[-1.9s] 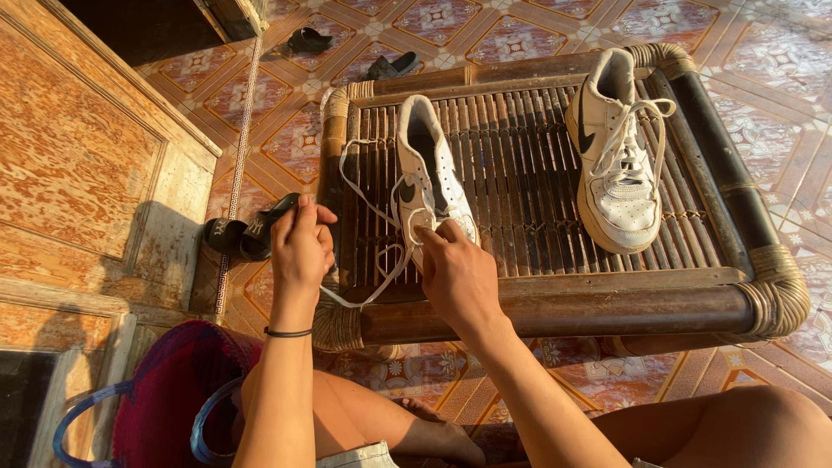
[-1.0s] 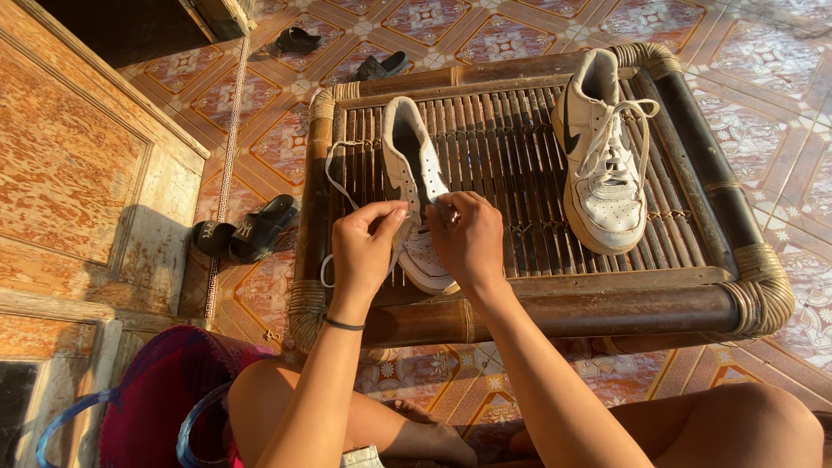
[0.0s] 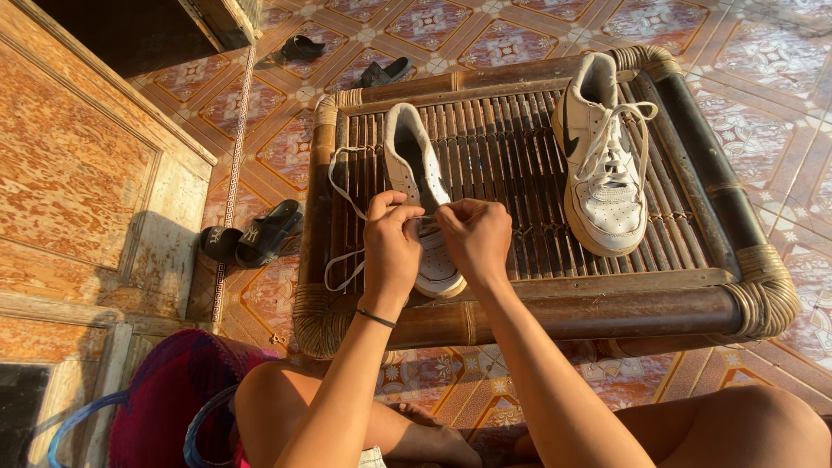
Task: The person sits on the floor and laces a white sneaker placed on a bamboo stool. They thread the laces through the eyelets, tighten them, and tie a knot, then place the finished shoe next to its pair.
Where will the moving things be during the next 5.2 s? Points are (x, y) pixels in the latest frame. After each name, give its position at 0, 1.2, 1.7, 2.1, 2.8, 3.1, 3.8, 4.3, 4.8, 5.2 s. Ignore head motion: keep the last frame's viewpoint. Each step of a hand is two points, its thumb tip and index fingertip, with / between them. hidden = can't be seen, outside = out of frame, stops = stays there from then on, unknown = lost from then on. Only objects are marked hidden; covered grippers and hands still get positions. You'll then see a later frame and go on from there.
white sneaker with black swoosh: (420, 195) (418, 193) (422, 200) (423, 208) (414, 208) (412, 210) (409, 211) (409, 211) (401, 199) (395, 196)
white shoelace: (424, 224) (374, 248) (442, 220) (438, 224) (420, 226) (421, 225) (434, 220) (422, 227) (406, 223) (398, 221)
left hand: (416, 218)/(422, 210) (429, 208)/(434, 208) (425, 212)/(429, 202) (415, 202)/(413, 209) (398, 200)/(391, 208) (398, 201)/(391, 211) (369, 211)/(359, 186) (356, 164)/(360, 189) (384, 201)/(378, 225) (385, 201)/(384, 224)
right hand: (440, 207)/(443, 209) (446, 210)/(445, 208) (468, 197)/(465, 196) (465, 210)/(462, 207) (461, 198)/(464, 197) (465, 212)/(466, 196) (498, 197)/(488, 189) (464, 215)/(462, 200) (419, 210)/(413, 200) (412, 211)/(402, 203)

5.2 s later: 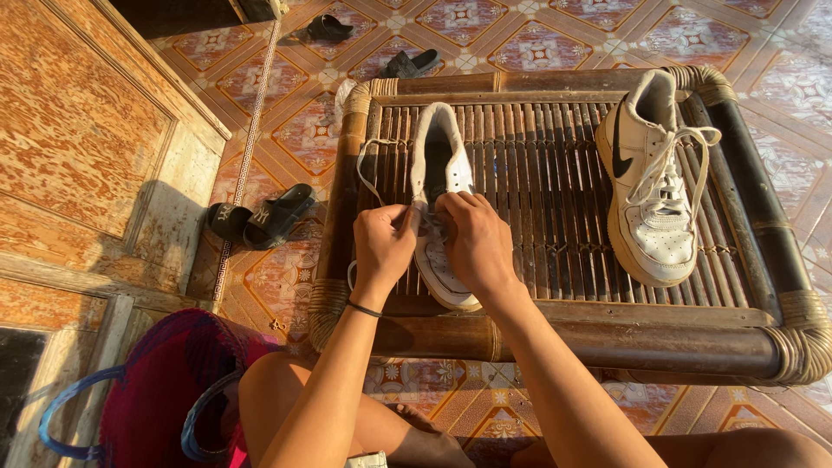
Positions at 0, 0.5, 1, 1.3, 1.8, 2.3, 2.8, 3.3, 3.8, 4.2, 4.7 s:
white sneaker with black swoosh: (439, 202) (444, 200) (445, 204) (447, 209) (450, 212) (449, 210) (449, 209) (452, 206) (453, 208) stops
white shoelace: (433, 226) (434, 223) (433, 221) (410, 226) (406, 228) (399, 218) (396, 228) (401, 229) (399, 216) (414, 221) (422, 250)
left hand: (422, 203)/(416, 227) (422, 202)/(420, 219) (417, 223)/(421, 214) (376, 197)/(377, 194) (362, 182)/(384, 199) (369, 195)/(372, 222) (365, 174)/(352, 191) (378, 145)/(373, 141) (397, 239)/(375, 237) (403, 239)/(394, 248) (386, 238)/(423, 261)
right hand: (450, 218)/(441, 208) (447, 215)/(438, 205) (439, 221)/(437, 201) (430, 254)/(505, 198) (431, 253)/(515, 200) (433, 253)/(514, 199) (434, 253)/(511, 201) (436, 251)/(500, 205) (438, 254)/(504, 210) (444, 253)/(490, 219) (420, 257)/(410, 271)

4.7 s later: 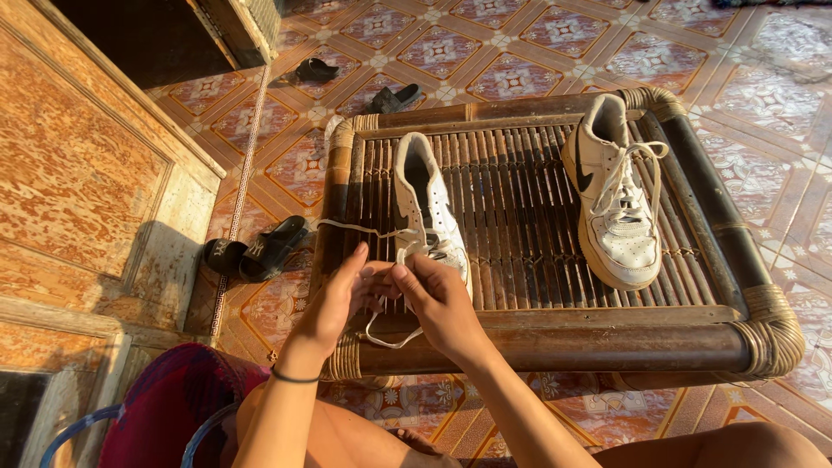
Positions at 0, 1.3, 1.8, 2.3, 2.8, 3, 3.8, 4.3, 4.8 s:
white shoelace: (397, 260) (417, 281) (424, 267) (431, 247) (436, 253) (435, 249) (434, 245) stops
left hand: (362, 250)/(400, 271) (420, 227)/(421, 223) (431, 225)/(435, 220) (432, 223)/(437, 215) (431, 230)/(438, 221) (428, 233)/(435, 222) (427, 206)/(437, 180) (409, 184)/(415, 196) (422, 211)/(401, 201)
right hand: (393, 265)/(386, 280) (436, 222)/(447, 239) (440, 229)/(449, 223) (446, 225)/(449, 220) (459, 214)/(459, 217) (447, 222)/(448, 215) (470, 223)/(475, 221) (459, 229)/(464, 227) (457, 229)/(460, 225)

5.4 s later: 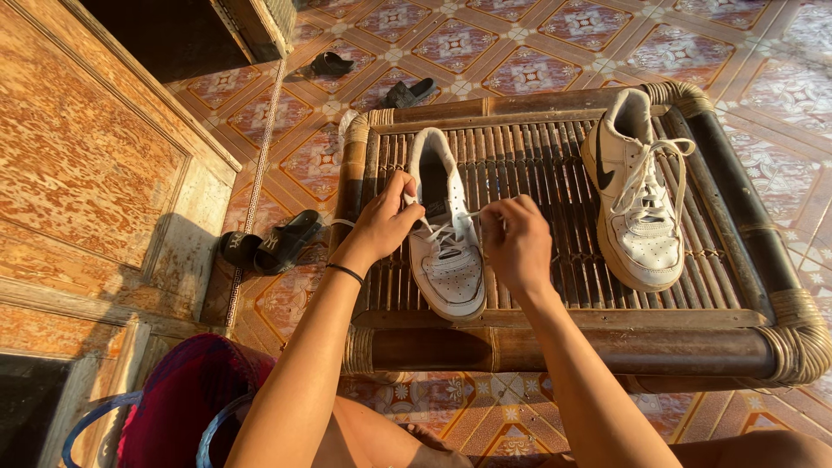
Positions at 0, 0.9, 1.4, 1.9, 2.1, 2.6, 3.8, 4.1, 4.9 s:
white shoelace: (442, 234) (449, 232) (445, 232) (449, 234) (435, 226) (429, 238) (403, 220) (441, 228) (432, 223)
left hand: (422, 207)/(408, 194) (351, 214)/(320, 223) (331, 197)/(335, 193) (438, 206)/(419, 206) (435, 210)/(430, 228) (417, 216)/(428, 237) (312, 212)/(323, 207) (412, 221)/(406, 201) (424, 225)/(417, 209)
right hand: (488, 212)/(488, 214) (522, 223)/(527, 219) (515, 227)/(519, 210) (467, 218)/(465, 217) (445, 212)/(448, 210) (436, 217)/(437, 215) (426, 252)/(484, 203) (429, 254)/(487, 205) (431, 254)/(494, 206)

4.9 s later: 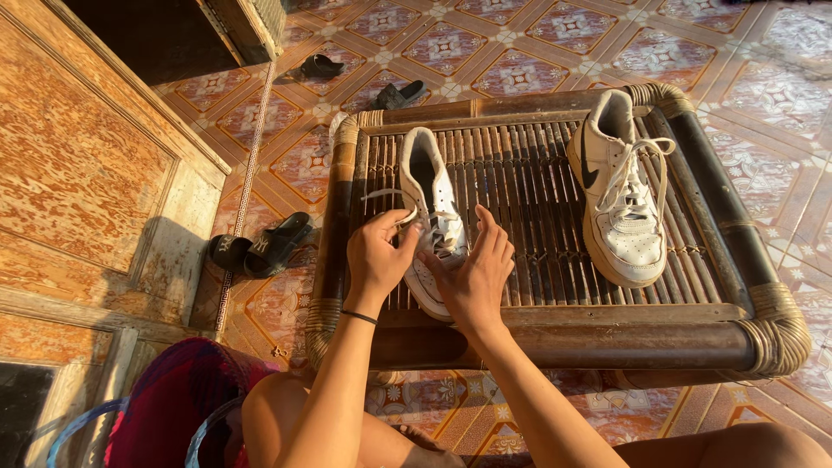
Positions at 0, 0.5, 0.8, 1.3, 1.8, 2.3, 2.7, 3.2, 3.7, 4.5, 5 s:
white shoelace: (422, 224) (396, 231) (394, 239) (388, 241) (414, 228) (421, 218) (439, 231) (440, 225) (441, 230) (435, 226) (435, 221)
left hand: (414, 225)/(408, 210) (379, 219)/(367, 204) (353, 230)/(343, 257) (367, 212)/(379, 197) (409, 206)/(420, 173) (416, 216)/(390, 192) (433, 209)/(436, 209) (434, 201)/(431, 207) (433, 209)/(430, 214) (424, 202)/(421, 214) (406, 207)/(415, 208)
right hand: (422, 255)/(483, 206) (424, 244)/(472, 205) (435, 210)/(453, 215) (446, 205)/(449, 225) (453, 203)/(451, 213) (454, 204)/(450, 215) (454, 202)/(451, 213) (453, 205)/(446, 211) (454, 205)/(449, 213) (465, 200)/(467, 212) (455, 212)/(457, 201)

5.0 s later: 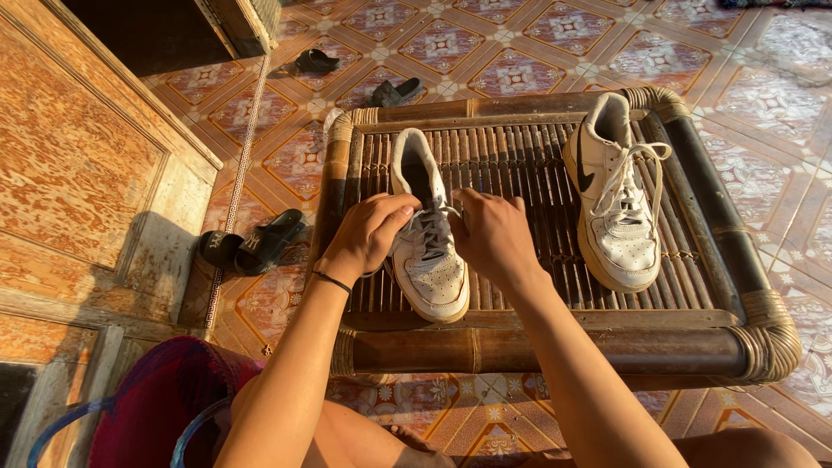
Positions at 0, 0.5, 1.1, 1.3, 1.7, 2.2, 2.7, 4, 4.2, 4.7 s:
white shoelace: (435, 221) (467, 203) (440, 224) (440, 225) (428, 222) (447, 223) (460, 219) (444, 221) stops
left hand: (407, 206)/(417, 207) (407, 212)/(417, 209) (365, 250)/(381, 231) (366, 257)/(379, 247) (382, 204)/(391, 202) (440, 241)/(444, 242) (378, 230)/(380, 228) (414, 202)/(416, 196) (412, 206)/(414, 197) (391, 203)/(395, 203)
right hand: (456, 212)/(459, 200) (536, 185)/(532, 183) (513, 210)/(529, 168) (505, 206)/(510, 179) (424, 235)/(418, 211) (443, 222)/(432, 215) (629, 158)/(597, 147) (435, 218)/(455, 208) (439, 221)/(460, 207) (500, 208)/(499, 200)

